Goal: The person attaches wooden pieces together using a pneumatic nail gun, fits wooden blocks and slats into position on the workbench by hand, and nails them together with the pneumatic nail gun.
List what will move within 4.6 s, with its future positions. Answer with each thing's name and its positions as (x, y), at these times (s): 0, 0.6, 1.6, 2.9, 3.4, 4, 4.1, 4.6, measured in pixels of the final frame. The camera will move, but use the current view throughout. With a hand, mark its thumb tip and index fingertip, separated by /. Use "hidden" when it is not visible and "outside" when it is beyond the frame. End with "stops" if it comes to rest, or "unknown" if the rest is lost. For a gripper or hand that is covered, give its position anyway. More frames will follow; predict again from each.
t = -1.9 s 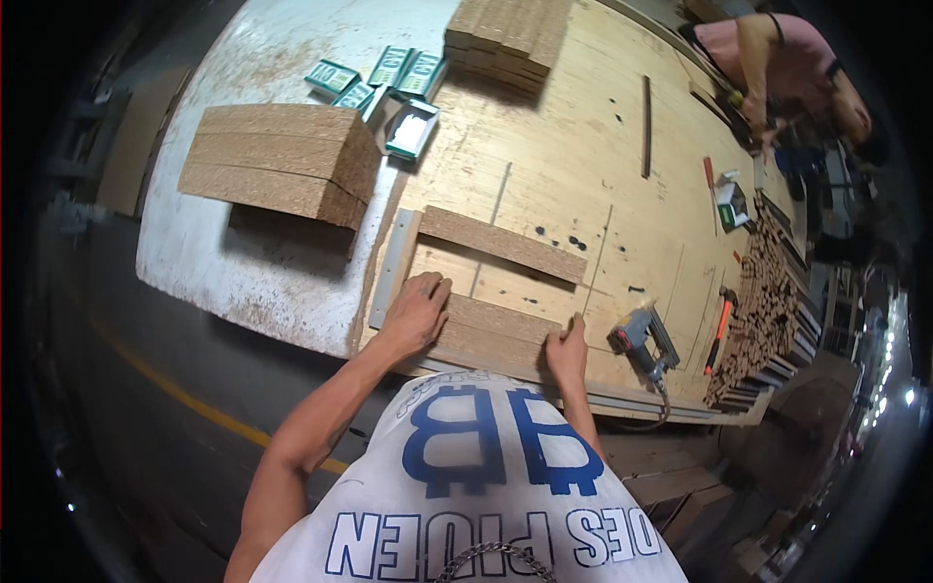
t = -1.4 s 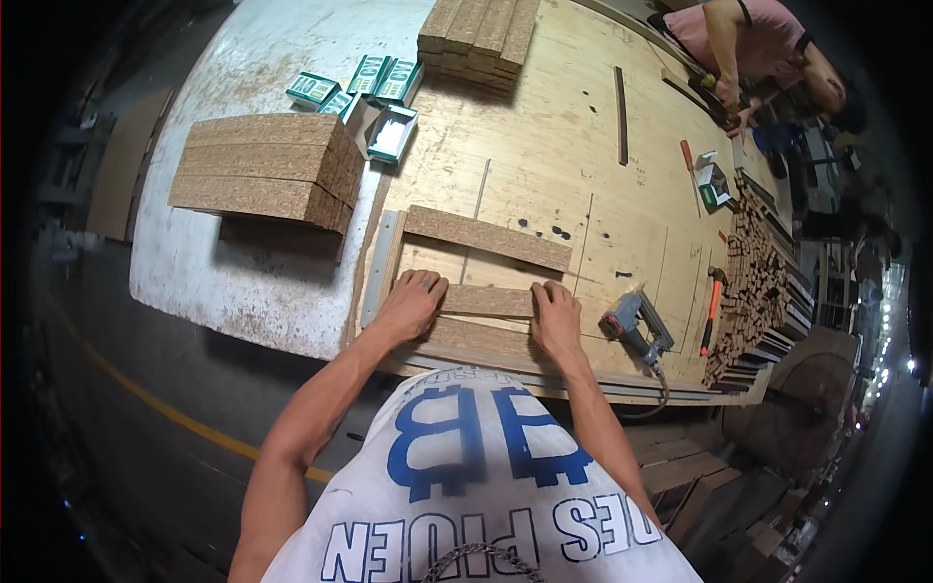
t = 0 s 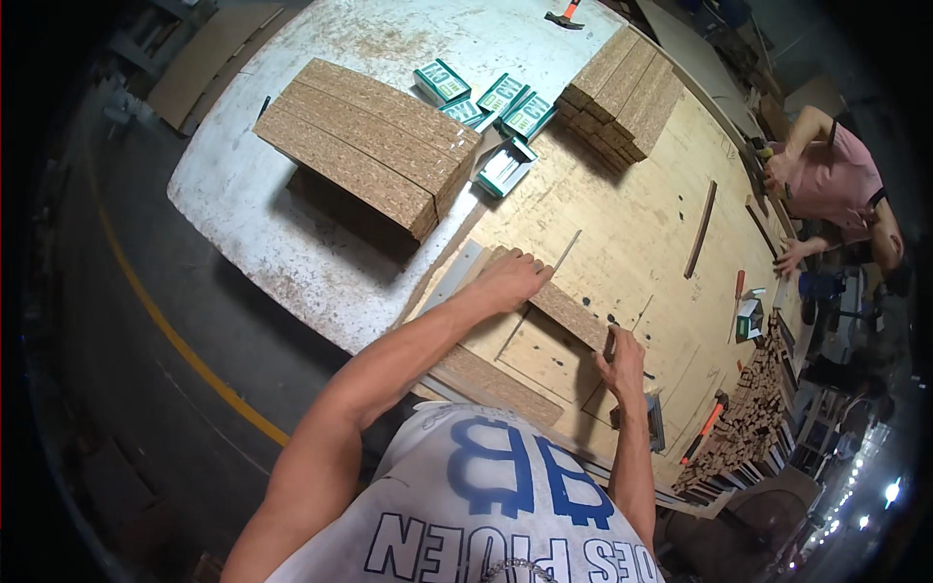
particleboard plank: (494, 385) (494, 385) (519, 370) (566, 308) (559, 299) stops
left hand: (525, 282)/(542, 271) (513, 317)/(537, 294) (469, 360)/(484, 346) (529, 288)/(551, 275) (515, 319)/(530, 280) (596, 439)/(608, 408) stops
right hand: (598, 356)/(612, 328) (569, 389)/(595, 357) (555, 402)/(563, 379) (607, 356)/(612, 323) (650, 439)/(670, 440) (698, 473)/(681, 485) (694, 474)/(681, 484) (688, 476)/(677, 495)

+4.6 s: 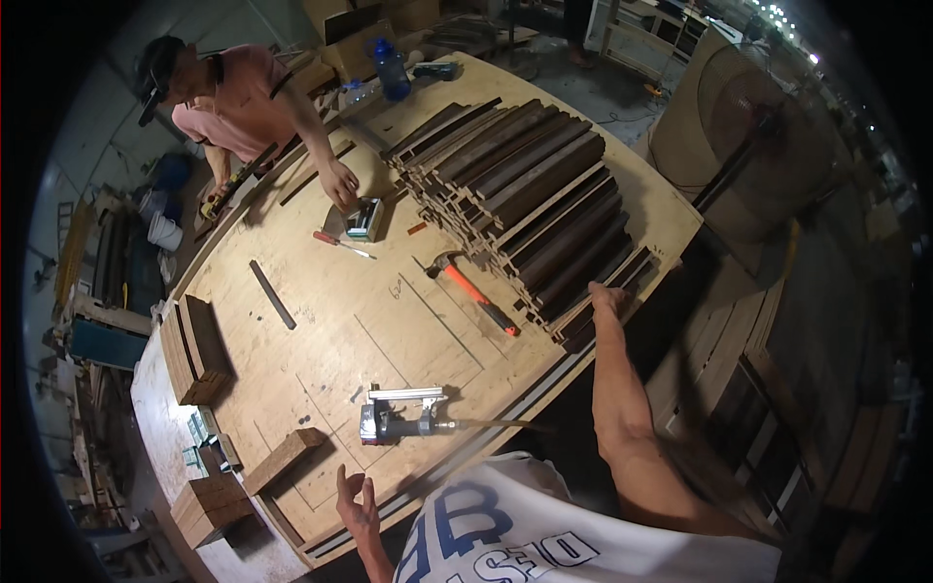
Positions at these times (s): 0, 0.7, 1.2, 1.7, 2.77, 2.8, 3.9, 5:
particleboard plank: (280, 459) (280, 459) (280, 459) (280, 459) (280, 459) (280, 459) (274, 452) (263, 429)
bundle of dark-edged wooden slats: (606, 296) (612, 281) (618, 303) (377, 438) (313, 503) (313, 501) stops
left hand: (367, 480)/(342, 465) (361, 486)/(340, 474) (360, 514)/(345, 506) (355, 539)/(345, 535) (339, 522)/(334, 516) (339, 521)/(335, 515) (252, 467)/(287, 469) (246, 447)/(276, 449)
right hand: (592, 286)/(628, 297) (609, 265)/(618, 270) (619, 290)/(616, 290) (416, 454)/(389, 411) (344, 487)/(325, 466) (345, 487)/(325, 466) (321, 452)/(323, 434) (311, 429)/(312, 417)

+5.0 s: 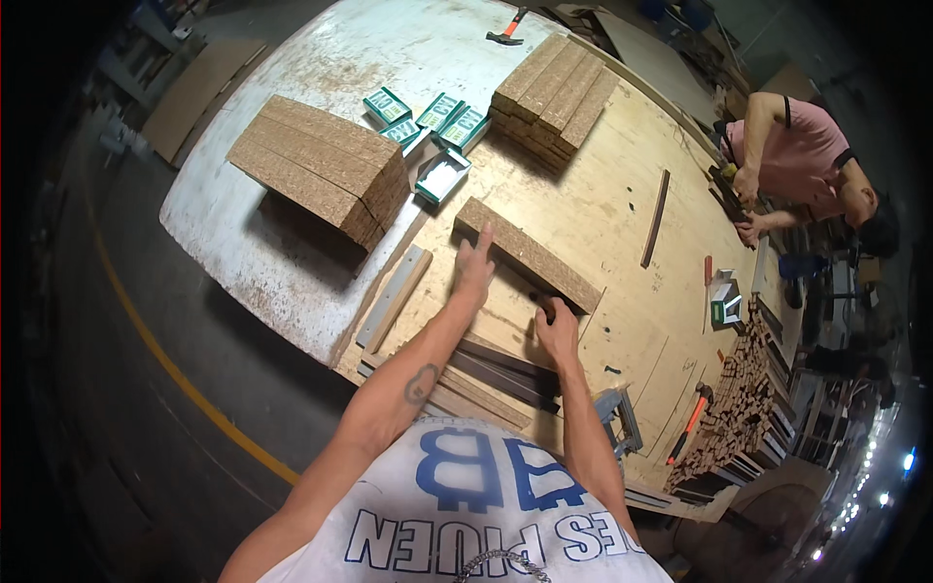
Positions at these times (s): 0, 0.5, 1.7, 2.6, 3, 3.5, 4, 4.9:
bundle of dark-edged wooden slats: (499, 370) (465, 364) (478, 363) (495, 343) (491, 343) (497, 343) (494, 336) (484, 346)
left hand: (487, 227)/(465, 244) (394, 322)/(403, 327) (447, 404)/(447, 394) (471, 387)/(471, 361) (464, 397)/(466, 374) (469, 395)/(469, 377) (468, 381)/(467, 362) (472, 356)/(474, 342)
right hand: (540, 310)/(547, 301) (500, 389)/(509, 365) (486, 376)/(499, 344) (507, 357)/(513, 345) (494, 359)/(495, 344) (499, 359)/(504, 338) (514, 340)/(521, 324) (492, 365)/(500, 332)

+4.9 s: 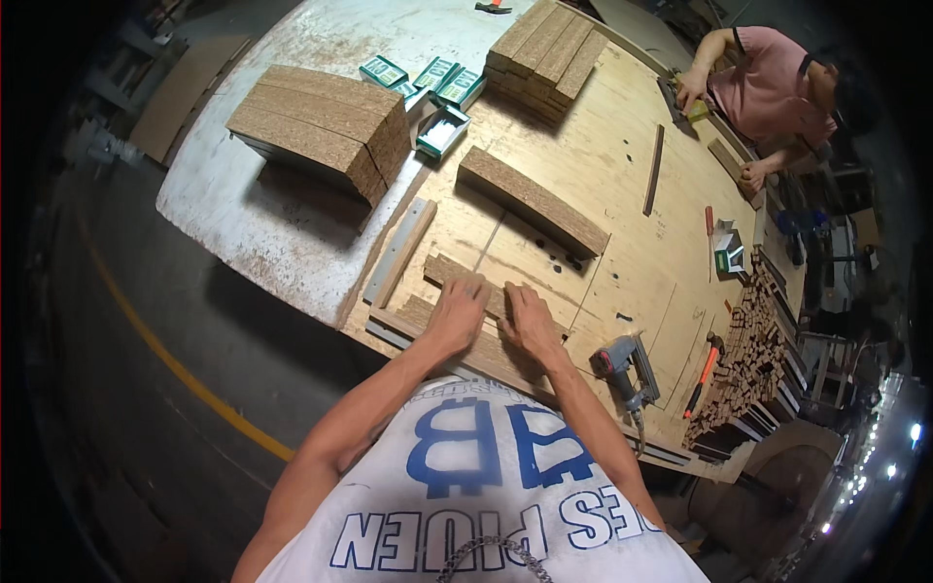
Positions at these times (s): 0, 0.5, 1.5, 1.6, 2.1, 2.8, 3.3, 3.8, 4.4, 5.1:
bundle of dark-edged wooden slats: (494, 299) (492, 304) (471, 284) stops
left hand: (483, 309)/(484, 294) (467, 301)/(487, 284) (496, 366)/(477, 351) (506, 377)/(491, 361) (523, 391)/(506, 376) (534, 374)/(517, 356) (513, 356)/(500, 338) (519, 360)/(506, 343) (538, 375)/(523, 358) (532, 381)/(516, 362)
right hand: (503, 320)/(510, 285) (580, 355)/(603, 345) (696, 436)/(686, 443) (693, 446)/(688, 446) (691, 317)/(682, 305) (726, 367)/(715, 352) (713, 433)/(692, 447) (711, 429)/(699, 430) (701, 408)/(708, 398) (721, 385)/(730, 370)

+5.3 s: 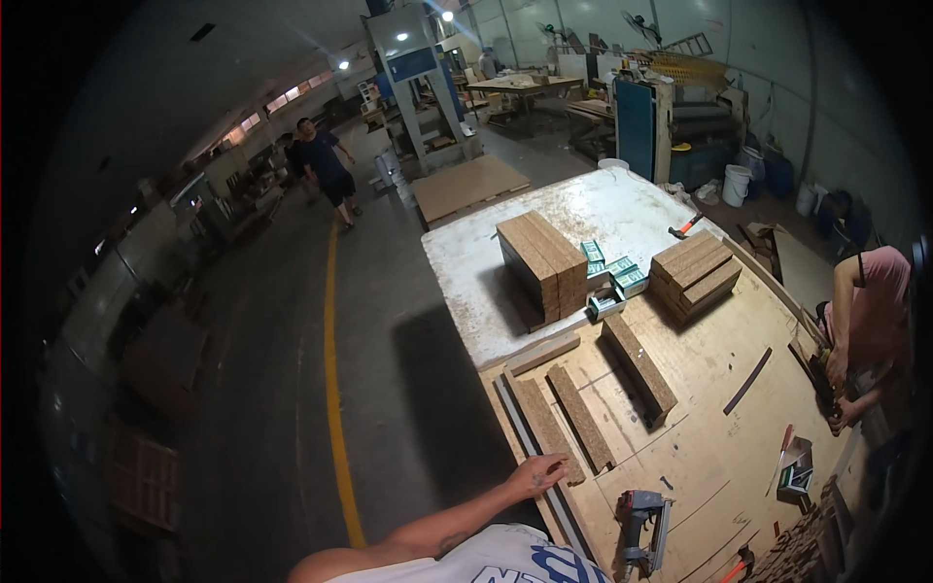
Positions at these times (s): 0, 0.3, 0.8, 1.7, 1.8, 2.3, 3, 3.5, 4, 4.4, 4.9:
bundle of dark-edged wooden slats: hidden hidden hidden (611, 376) (612, 381) (603, 392) (597, 389) (602, 392) (595, 380) (588, 385) (591, 388)
left hand: (567, 470)/(566, 457) (555, 466)/(554, 455) (620, 438)/(624, 425) (605, 368)/(613, 383) (604, 373)/(612, 391) (598, 382)/(598, 391) (588, 366)/(595, 378) (598, 373)/(600, 396) (583, 368)/(590, 379) (588, 375)/(595, 382) (589, 379)/(594, 383)
right hand: outside outside/(775, 578) (732, 570)/(772, 565) (575, 413)/(593, 407) (575, 420)/(597, 414) (572, 421)/(596, 414) (570, 422)/(593, 420) (575, 423)/(595, 418) (575, 418)/(603, 411) (565, 423)/(587, 421) (564, 419)/(587, 423)

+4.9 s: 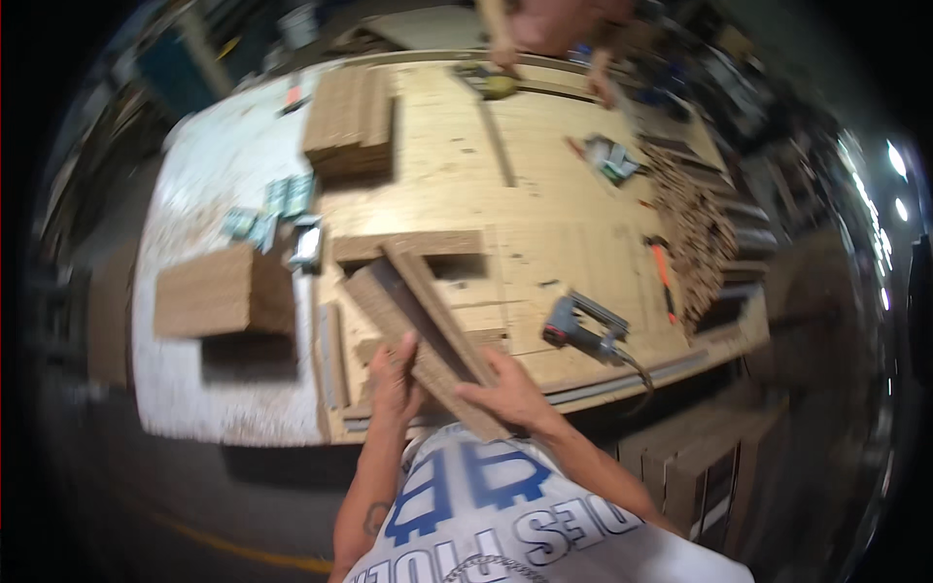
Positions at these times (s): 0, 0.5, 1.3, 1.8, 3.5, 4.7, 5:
bundle of dark-edged wooden slats: (423, 338) (431, 339) (423, 345) (420, 344) (472, 352) (468, 344) (449, 325)
single dark-edged wooden slat: hidden hidden hidden hidden (525, 320) (634, 280) (634, 280)
left hand: (410, 337)/(411, 327) (405, 333)/(406, 321) (403, 334)/(400, 319) (399, 334)/(399, 319) (447, 329)/(451, 320) (456, 325)/(458, 319) (469, 315)/(464, 310)
right hand: (456, 391)/(461, 359) (447, 388)/(457, 360) (450, 383)/(455, 356) (450, 384)/(461, 361) (522, 375)/(520, 360) (542, 342)/(543, 296) (505, 366)/(506, 332)

